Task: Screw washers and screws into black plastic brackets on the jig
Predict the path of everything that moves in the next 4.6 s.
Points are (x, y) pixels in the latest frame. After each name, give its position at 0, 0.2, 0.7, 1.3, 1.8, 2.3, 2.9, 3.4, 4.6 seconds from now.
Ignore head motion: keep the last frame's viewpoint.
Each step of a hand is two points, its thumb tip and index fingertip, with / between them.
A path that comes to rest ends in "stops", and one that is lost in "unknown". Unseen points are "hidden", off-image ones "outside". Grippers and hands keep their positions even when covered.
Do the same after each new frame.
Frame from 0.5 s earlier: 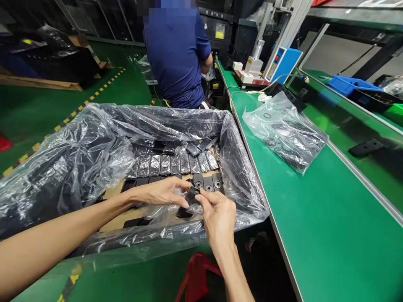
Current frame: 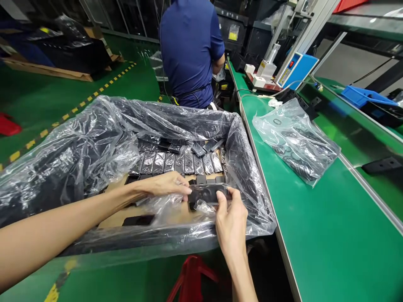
black plastic bracket: (208, 195) (206, 190) (199, 181) (193, 207) (199, 212) hidden hidden hidden (184, 212)
crumpled clear plastic wrappers: (165, 206) (169, 199) (175, 192) (167, 165) (177, 204) hidden hidden (192, 219) (178, 174)
left hand: (191, 193)/(185, 199) (194, 175)/(186, 183) (191, 171)/(185, 179) (170, 136)/(156, 150) (190, 187)/(189, 184) (213, 216)/(208, 216) (221, 216)/(217, 211) (218, 211)/(210, 209) (188, 152)/(180, 165)
right hand: (222, 191)/(223, 189) (214, 192)/(220, 187) (203, 185)/(209, 184) (203, 208)/(198, 203) (224, 221)/(223, 215) (225, 209)/(227, 214) (225, 210)/(225, 213) (227, 192)/(225, 194) (227, 191)/(227, 191)

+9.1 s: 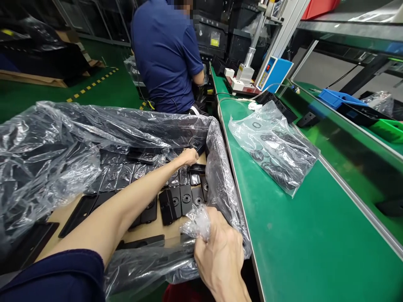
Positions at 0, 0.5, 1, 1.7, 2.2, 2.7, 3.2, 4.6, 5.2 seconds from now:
bunch of clear plastic sleeves: hidden hidden hidden hidden hidden hidden hidden (195, 180) (193, 170)
left hand: (203, 150)/(200, 151) (200, 180)/(199, 176) (197, 178)/(196, 174) (195, 170)/(193, 161) (208, 168)/(204, 167) (201, 161)/(195, 157) (196, 159)/(193, 158) (197, 183)/(198, 178) (196, 168)/(191, 166)

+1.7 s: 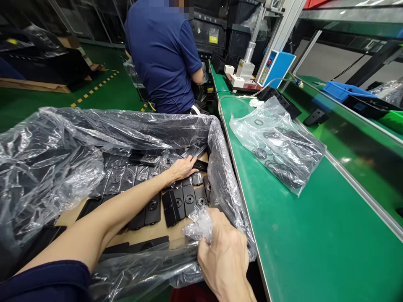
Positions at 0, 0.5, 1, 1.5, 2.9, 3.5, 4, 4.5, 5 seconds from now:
bunch of clear plastic sleeves: hidden hidden hidden hidden (197, 180) (195, 170) (192, 151) (189, 154) (185, 157)
left hand: (197, 170)/(195, 161) (210, 167)/(206, 167) (202, 160)/(196, 156) (198, 158)/(194, 158) (199, 183)/(200, 177) (198, 168)/(193, 166) (198, 146)/(195, 147) unknown

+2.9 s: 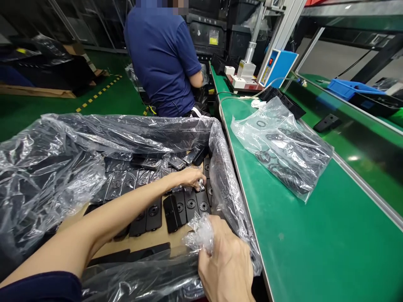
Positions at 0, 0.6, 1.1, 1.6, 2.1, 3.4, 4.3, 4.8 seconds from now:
crumpled clear plastic wrappers: (200, 235) (199, 235) (196, 234) (197, 232) (197, 231) (196, 230) stops
bunch of clear plastic sleeves: (199, 184) (197, 174) (194, 154) (190, 157) (186, 161) (159, 160) (166, 175) (156, 163)
black plastic bracket: hidden hidden hidden hidden (181, 184) (177, 181) (191, 196) (191, 196)
black plastic bracket: hidden hidden hidden hidden hidden hidden (174, 195) (176, 183)
left hand: (201, 187)/(202, 181) (200, 171)/(195, 169) (199, 149)/(196, 151) unknown
right hand: (213, 250)/(204, 231) (212, 250)/(204, 232) (209, 247)/(203, 235) (212, 247)/(204, 235) (209, 246)/(205, 234) stops

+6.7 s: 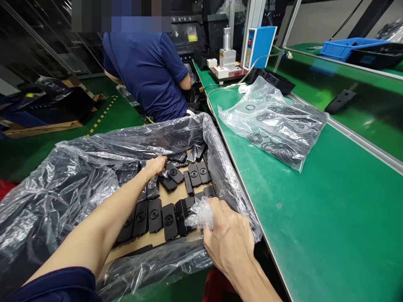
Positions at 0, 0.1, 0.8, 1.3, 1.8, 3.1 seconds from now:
bunch of clear plastic sleeves: (162, 171) (162, 172) (149, 184) (150, 188) (131, 177) (123, 182)
left hand: (170, 162)/(167, 161) (171, 161)/(168, 160) (153, 178)/(150, 178) (156, 175)/(153, 177) (135, 165)/(131, 167) (127, 167)/(122, 169)

